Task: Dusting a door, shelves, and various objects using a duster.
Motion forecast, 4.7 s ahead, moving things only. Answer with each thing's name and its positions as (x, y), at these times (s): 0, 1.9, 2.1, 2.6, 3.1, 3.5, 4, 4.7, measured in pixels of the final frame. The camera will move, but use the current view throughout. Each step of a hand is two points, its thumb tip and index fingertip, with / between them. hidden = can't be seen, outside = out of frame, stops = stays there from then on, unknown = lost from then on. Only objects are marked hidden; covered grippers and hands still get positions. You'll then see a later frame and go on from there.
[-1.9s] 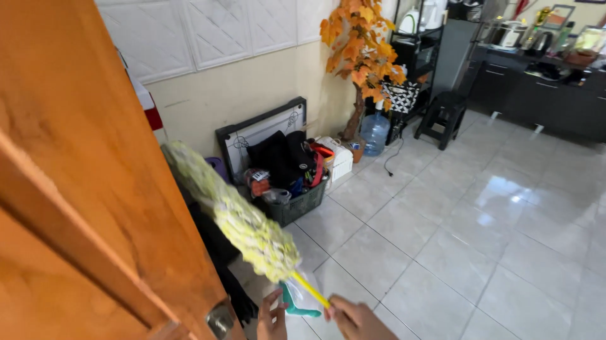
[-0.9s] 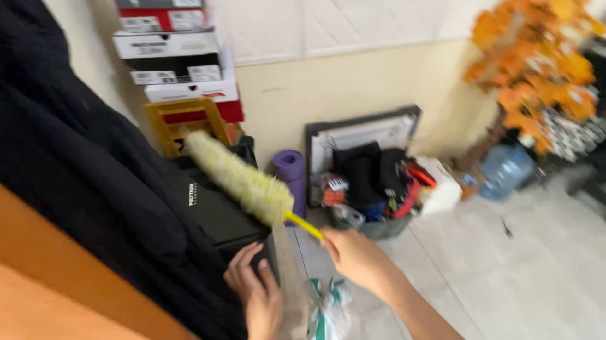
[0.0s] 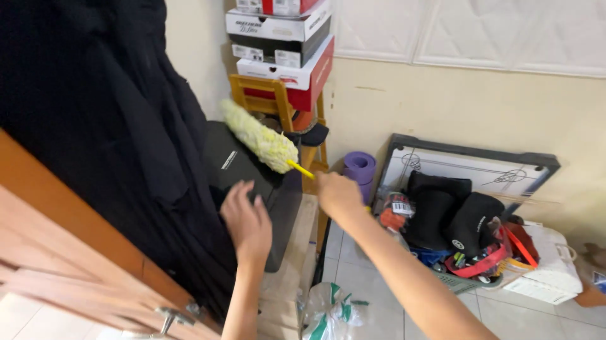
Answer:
yellow fluffy duster: (273, 149) hidden (315, 240) (310, 295) (307, 316) (323, 250) (342, 323) (272, 288)
left hand: (257, 200)/(249, 185) (268, 199)/(264, 182) (270, 204)/(265, 187) (266, 214)/(263, 196) (270, 212)/(265, 196) (275, 226)/(275, 203) outside outside

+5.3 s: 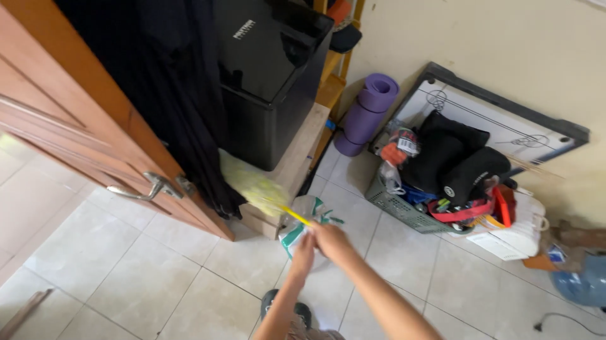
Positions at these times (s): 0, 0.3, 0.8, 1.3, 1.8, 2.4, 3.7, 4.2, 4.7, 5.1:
yellow fluffy duster: (267, 195) (305, 226) (340, 234) (313, 191) (323, 163) (322, 167) (342, 172) (350, 224) (377, 104) (358, 80)
left hand: (311, 235)/(317, 236) (335, 264)/(342, 259) (359, 277)/(369, 291) (315, 223)/(320, 233) (322, 202)/(319, 199) (323, 201)/(320, 206) (369, 197)/(367, 201) (373, 233)/(372, 236) (387, 161)/(388, 159) (374, 137)/(372, 138)
right hand: (317, 236)/(316, 232) (357, 277)/(357, 271) (365, 308)/(368, 306) (317, 257)/(313, 243) (319, 221)/(318, 211) (324, 224)/(323, 214) (394, 219)/(384, 214) (392, 257)/(381, 252) (409, 168)/(404, 160) (396, 123)/(391, 121)

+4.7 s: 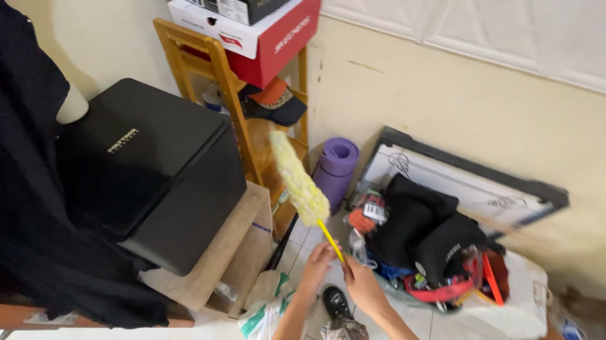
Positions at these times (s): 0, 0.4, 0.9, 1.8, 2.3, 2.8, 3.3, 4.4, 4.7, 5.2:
yellow fluffy duster: (307, 196) (298, 164) (293, 162) (303, 166) (264, 169) (246, 84) (237, 60) (237, 129) (233, 112) (230, 67)
left hand: (330, 250)/(334, 246) (320, 220)/(322, 218) (331, 198)/(335, 202) (371, 169)/(381, 170) (285, 177)/(293, 176) (292, 135)/(303, 139) (282, 107)/(294, 115) (284, 152)/(286, 151) (285, 144)/(287, 141) (300, 125)/(303, 120)
right hand: (344, 265)/(340, 254) (340, 205)/(336, 202) (341, 198)/(335, 192) (388, 189)/(376, 181) (303, 189)/(301, 195) (307, 157)/(305, 161) (303, 126)/(298, 123) (294, 162)/(289, 165) (294, 153)/(288, 155) (311, 143)/(304, 144)

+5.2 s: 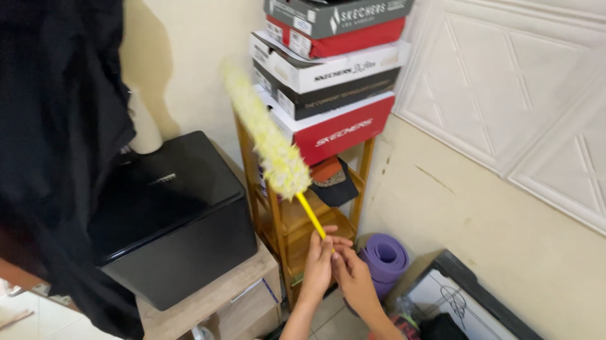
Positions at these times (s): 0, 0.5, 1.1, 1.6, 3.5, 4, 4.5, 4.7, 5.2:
yellow fluffy duster: (280, 159) (305, 223) outside outside (432, 339) outside outside outside outside
left hand: (327, 236)/(334, 229) (350, 321)/(357, 322) outside outside outside outside outside outside outside
right hand: (335, 256)/(329, 253) (353, 336)/(351, 328) outside outside unknown

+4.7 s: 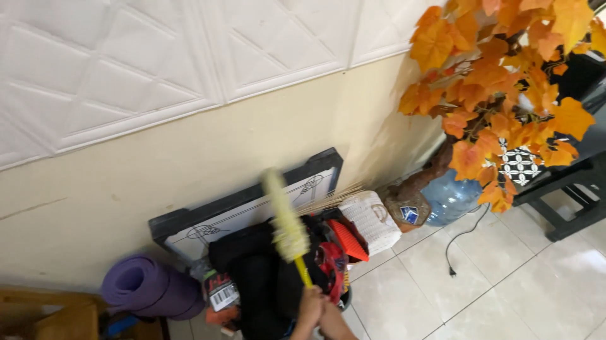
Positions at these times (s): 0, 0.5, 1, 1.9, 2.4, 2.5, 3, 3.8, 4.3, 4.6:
yellow fluffy duster: (291, 236) (336, 208) (326, 217) (373, 195) (314, 239) (336, 224) (314, 226) (274, 222) (267, 239) (206, 257)
left hand: (320, 286)/(322, 288) (364, 258)/(361, 256) (370, 262)/(372, 262) (393, 245)/(391, 244) (364, 272)/(371, 279) (372, 266)/(377, 268) (340, 267)/(343, 271) (310, 272)/(311, 275) (284, 291)/(284, 291) (254, 291)/(256, 294)
right hand: (316, 312)/(312, 308) (363, 274)/(361, 272) (371, 286)/(364, 277) (396, 262)/(390, 254) (368, 291)/(363, 285) (374, 291)/(370, 280) (341, 285)/(337, 279) (300, 296)/(299, 302) (278, 318)/(277, 316) (252, 330)/(247, 330)

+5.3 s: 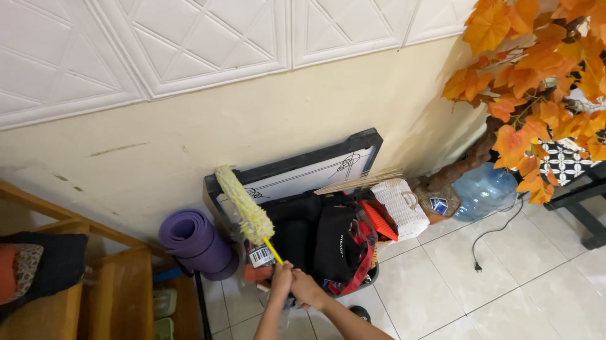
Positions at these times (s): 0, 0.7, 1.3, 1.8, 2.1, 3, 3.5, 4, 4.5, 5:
yellow fluffy duster: (254, 220) (282, 218) (340, 199) (368, 187) (384, 184) (392, 190) (333, 196) (339, 206) (290, 226) (245, 234)
left hand: (292, 256)/(294, 259) (324, 256)/(324, 260) (365, 240)/(365, 245) (400, 231)/(397, 231) (420, 232)/(417, 232) (424, 227)/(421, 228) (365, 236)/(364, 240) (353, 256)/(352, 260) (315, 274)/(316, 277) (285, 277)/(285, 275)
right hand: (290, 281)/(289, 283) (328, 284)/(321, 276) (362, 262)/(364, 261) (397, 250)/(392, 242) (414, 243)/(408, 242) (414, 252)/(409, 243) (363, 262)/(359, 251) (345, 273)/(342, 278) (311, 299)/(309, 294) (285, 301)/(284, 298)

